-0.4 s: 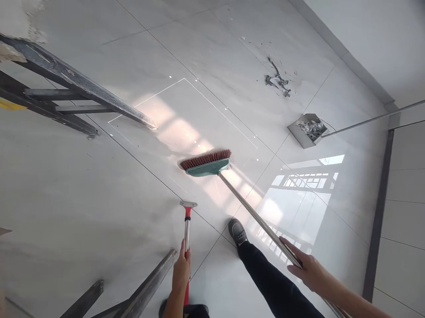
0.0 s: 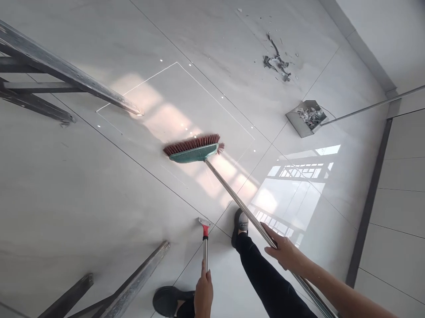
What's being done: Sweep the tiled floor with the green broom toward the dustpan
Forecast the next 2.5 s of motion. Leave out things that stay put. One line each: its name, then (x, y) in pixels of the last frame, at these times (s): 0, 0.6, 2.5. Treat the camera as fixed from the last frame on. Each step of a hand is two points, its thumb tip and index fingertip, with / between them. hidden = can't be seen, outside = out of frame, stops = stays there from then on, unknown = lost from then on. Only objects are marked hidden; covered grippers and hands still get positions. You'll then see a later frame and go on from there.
green broom with red bristles: (239, 202) (241, 190) (244, 185)
red-handled floor scraper: (205, 252) (222, 247) (222, 244)
left hand: (208, 273)/(202, 264) (227, 254)/(221, 252) (230, 238)/(228, 239)
right hand: (267, 246)/(262, 222) (273, 228)/(268, 209) (279, 217)/(273, 207)

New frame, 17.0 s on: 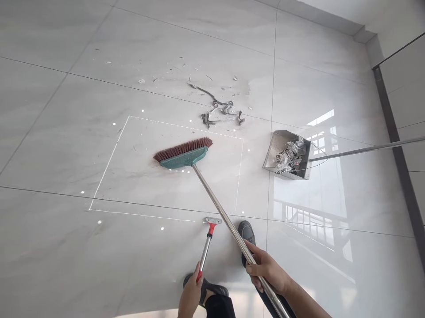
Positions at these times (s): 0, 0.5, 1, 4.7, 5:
green broom with red bristles: (219, 208) (214, 204) (212, 204) (206, 209) (205, 209)
red-handled floor scraper: (205, 250) (204, 247) (206, 246) (191, 258) (172, 249)
left hand: (200, 275)/(198, 263) (198, 273)/(196, 261) (203, 270)/(201, 260) (191, 277)/(187, 269) (165, 270)/(165, 262)
right hand: (248, 271)/(240, 240) (234, 260)/(231, 234) (232, 254)/(229, 231) (216, 259)/(217, 241) (215, 259)/(217, 241)

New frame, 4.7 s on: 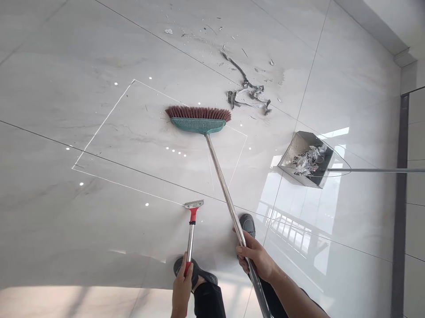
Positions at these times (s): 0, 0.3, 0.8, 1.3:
red-handled floor scraper: (191, 240) (172, 227) (161, 223) (163, 218)
left hand: (189, 260)/(184, 251) (163, 248)/(161, 239) (149, 242)/(150, 232) (149, 237)/(150, 227)

